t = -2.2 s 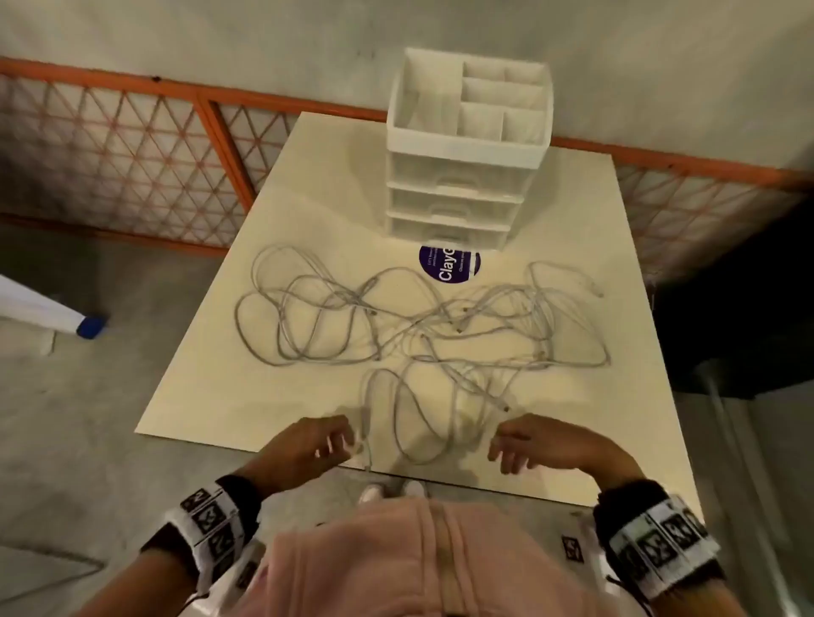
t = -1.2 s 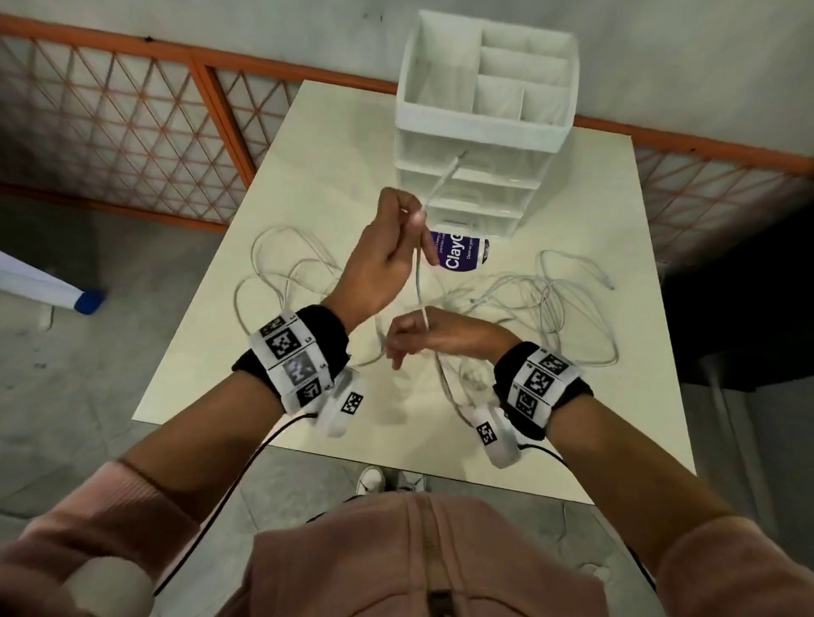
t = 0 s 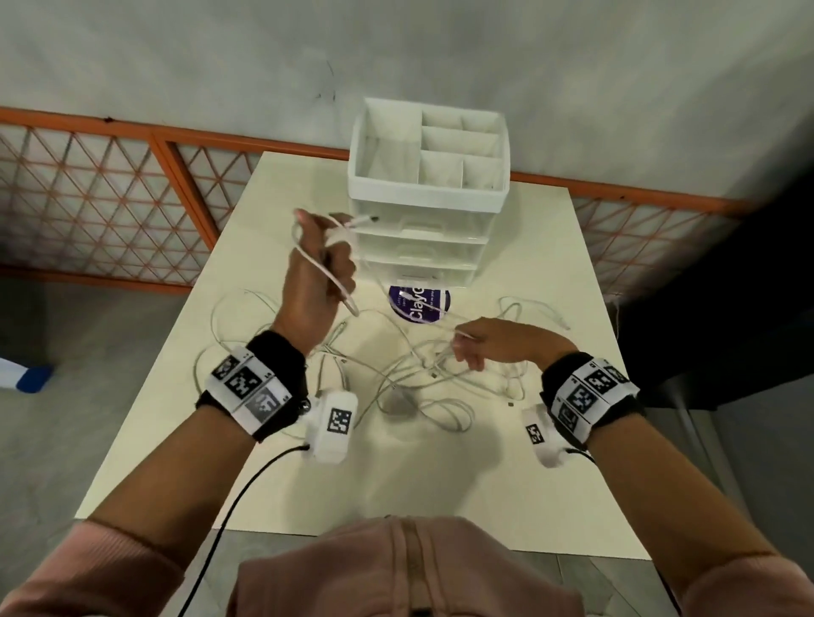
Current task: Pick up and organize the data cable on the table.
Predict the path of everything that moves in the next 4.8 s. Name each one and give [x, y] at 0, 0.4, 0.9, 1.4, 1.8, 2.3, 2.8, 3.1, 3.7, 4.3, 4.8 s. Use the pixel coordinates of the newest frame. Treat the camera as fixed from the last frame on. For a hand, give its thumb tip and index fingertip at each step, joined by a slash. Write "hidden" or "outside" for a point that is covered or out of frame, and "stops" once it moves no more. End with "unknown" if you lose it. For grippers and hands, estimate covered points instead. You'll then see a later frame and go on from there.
bunch of white data cables: [394, 343] [405, 355] [420, 344] [419, 356] [421, 384] [404, 394] [414, 382] [402, 382] [400, 382] [392, 367] [398, 373]
left hand: [303, 212]/[352, 225] [330, 310]/[317, 326] [442, 281]/[413, 275] [387, 253]/[363, 267] [396, 402]/[369, 400] [409, 406]/[395, 434] [407, 328]/[424, 354] [399, 305]/[426, 324] [418, 325]/[420, 353] [400, 269]/[416, 304] [347, 216]/[345, 257]
right hand: [455, 345]/[461, 360] [504, 290]/[506, 304] [451, 257]/[446, 276] [523, 297]/[511, 302] [536, 363]/[528, 373] [539, 385]/[548, 398] [465, 305]/[468, 300] [411, 361]/[424, 348] [424, 276]/[428, 261] [399, 261]/[423, 218] [434, 354]/[453, 364]

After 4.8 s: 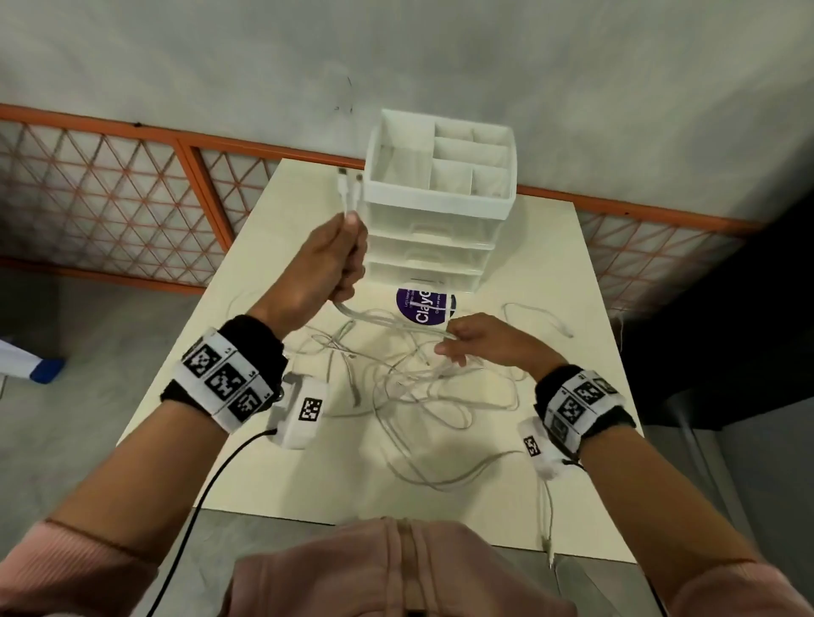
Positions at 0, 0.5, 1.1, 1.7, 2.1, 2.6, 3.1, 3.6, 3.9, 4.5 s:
bunch of white data cables: [401, 363] [418, 349] [411, 360] [414, 356] [426, 359] [419, 356] [422, 349] [416, 348] [427, 351] [426, 333]
left hand: [358, 211]/[355, 248] [408, 225]/[397, 249] [346, 294]/[333, 298] [415, 252]/[397, 252] [392, 231]/[404, 241] [376, 197]/[378, 217] [417, 180]/[407, 197] [311, 194]/[312, 213] [379, 200]/[391, 189] [379, 130]/[382, 157]
right hand: [436, 348]/[453, 358] [425, 294]/[428, 294] [484, 243]/[474, 257] [436, 272]/[433, 283] [466, 292]/[473, 296] [483, 292]/[484, 302] [435, 235]/[422, 252] [470, 268]/[461, 282] [443, 249]/[440, 269] [451, 306]/[454, 324]

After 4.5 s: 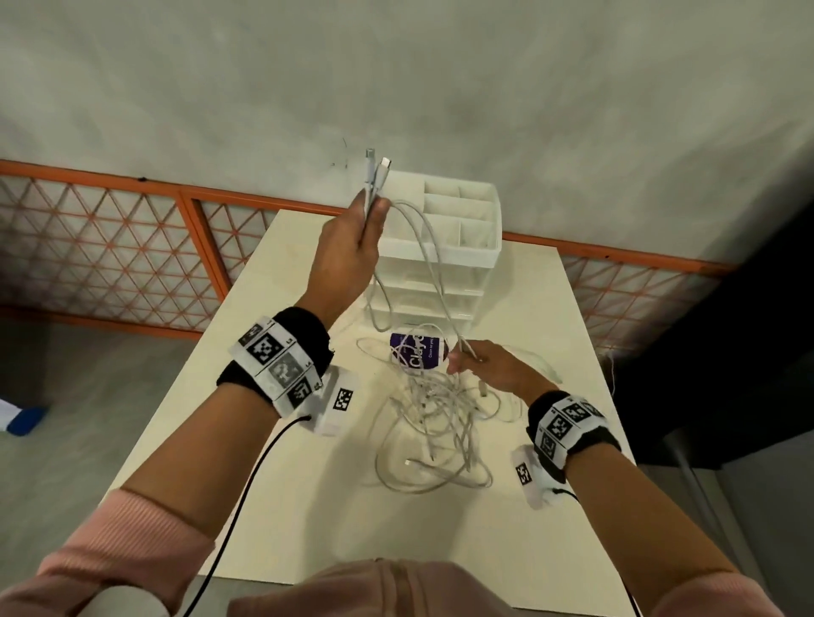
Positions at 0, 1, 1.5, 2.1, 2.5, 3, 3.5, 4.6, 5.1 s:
bunch of white data cables: [424, 382] [416, 421] [410, 452] [393, 450] [395, 443] [388, 437] [381, 407] [417, 406] [398, 427]
left hand: [380, 197]/[383, 220] [328, 394]/[335, 400] [342, 529]/[320, 527] [344, 514]/[347, 505] [354, 485]/[354, 479] [366, 415]/[354, 423] [372, 337]/[380, 359] [357, 283]/[368, 310] [345, 281]/[345, 297]
right hand: [448, 353]/[451, 371] [512, 412]/[508, 442] [496, 511]/[508, 508] [409, 468]/[415, 459] [418, 464]/[412, 442] [406, 371]/[412, 361] [391, 310]/[388, 319] [420, 295]/[433, 282] [421, 376]/[427, 380]

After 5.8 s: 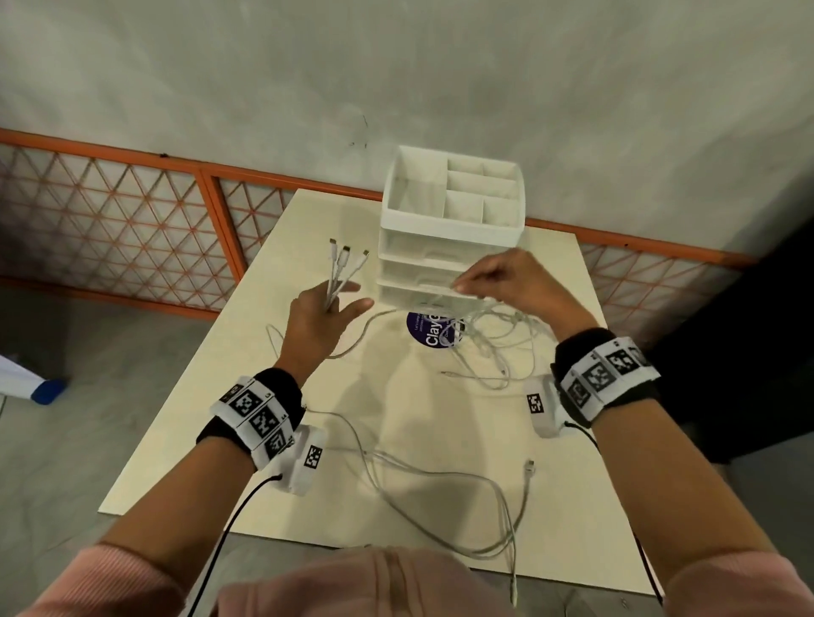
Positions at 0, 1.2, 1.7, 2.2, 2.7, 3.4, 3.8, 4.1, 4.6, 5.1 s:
bunch of white data cables: [426, 382] [427, 389] [432, 393] [432, 416] [436, 437] [432, 420] [422, 401] [413, 407] [411, 404] [421, 400]
left hand: [370, 297]/[360, 287] [343, 283]/[332, 287] [387, 282]/[386, 298] [378, 362]/[369, 363] [393, 423]/[365, 429] [387, 337]/[364, 355] [386, 292]/[378, 316] [377, 290]/[380, 313] [315, 255]/[320, 282] [396, 291]/[391, 312]
right hand: [457, 291]/[455, 283] [485, 274]/[471, 279] [455, 350]/[466, 359] [519, 371]/[497, 368] [551, 445]/[523, 452] [534, 363]/[534, 373] [433, 290]/[434, 298] [378, 330]/[388, 342] [482, 360]/[492, 372] [435, 312]/[434, 327]

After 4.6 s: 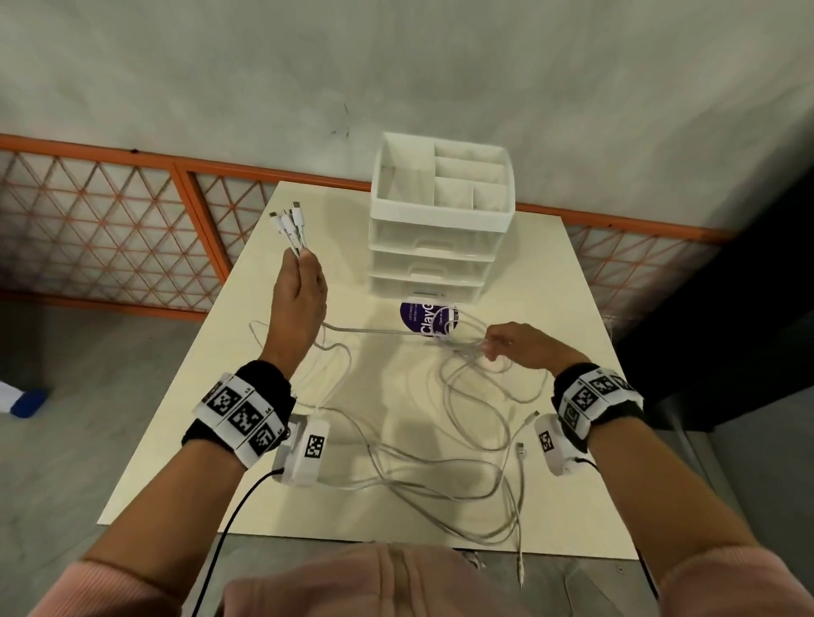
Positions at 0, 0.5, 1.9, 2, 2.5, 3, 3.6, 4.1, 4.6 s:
bunch of white data cables: [413, 394] [424, 390] [437, 432] [437, 435] [410, 423] [411, 408] [412, 410] [418, 398] [400, 397]
left hand: [309, 249]/[316, 276] [393, 282]/[389, 304] [396, 424]/[379, 418] [395, 436]/[377, 435] [415, 346]/[387, 361] [400, 338]/[371, 348] [399, 334]/[372, 346] [400, 299]/[399, 324] [314, 267]/[319, 293]
right hand: [479, 347]/[490, 358] [433, 301]/[432, 316] [510, 437]/[525, 440] [510, 453]/[523, 451] [459, 363]/[459, 357] [498, 346]/[489, 338] [449, 345]/[464, 355] [396, 347]/[399, 337] [458, 354]/[485, 386]

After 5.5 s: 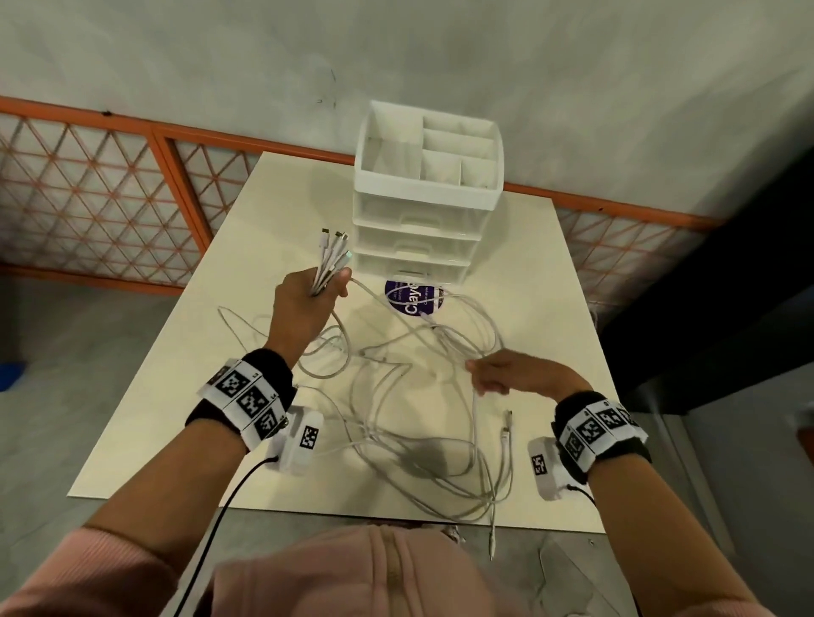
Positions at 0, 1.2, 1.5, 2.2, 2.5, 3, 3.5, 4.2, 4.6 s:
left hand: [347, 268]/[344, 296] [369, 311]/[357, 323] [390, 313]/[360, 324] [384, 276]/[388, 296] [311, 228]/[333, 252] [414, 318]/[407, 307] [346, 266]/[337, 270] [379, 274]/[385, 299] [389, 278]/[393, 295]
right hand: [463, 362]/[482, 393] [489, 366]/[485, 361] [469, 354]/[466, 353] [382, 298]/[386, 295] [417, 310]/[440, 348] [439, 304]/[462, 328] [488, 339]/[513, 367] [410, 266]/[405, 259] [406, 259]/[404, 255]

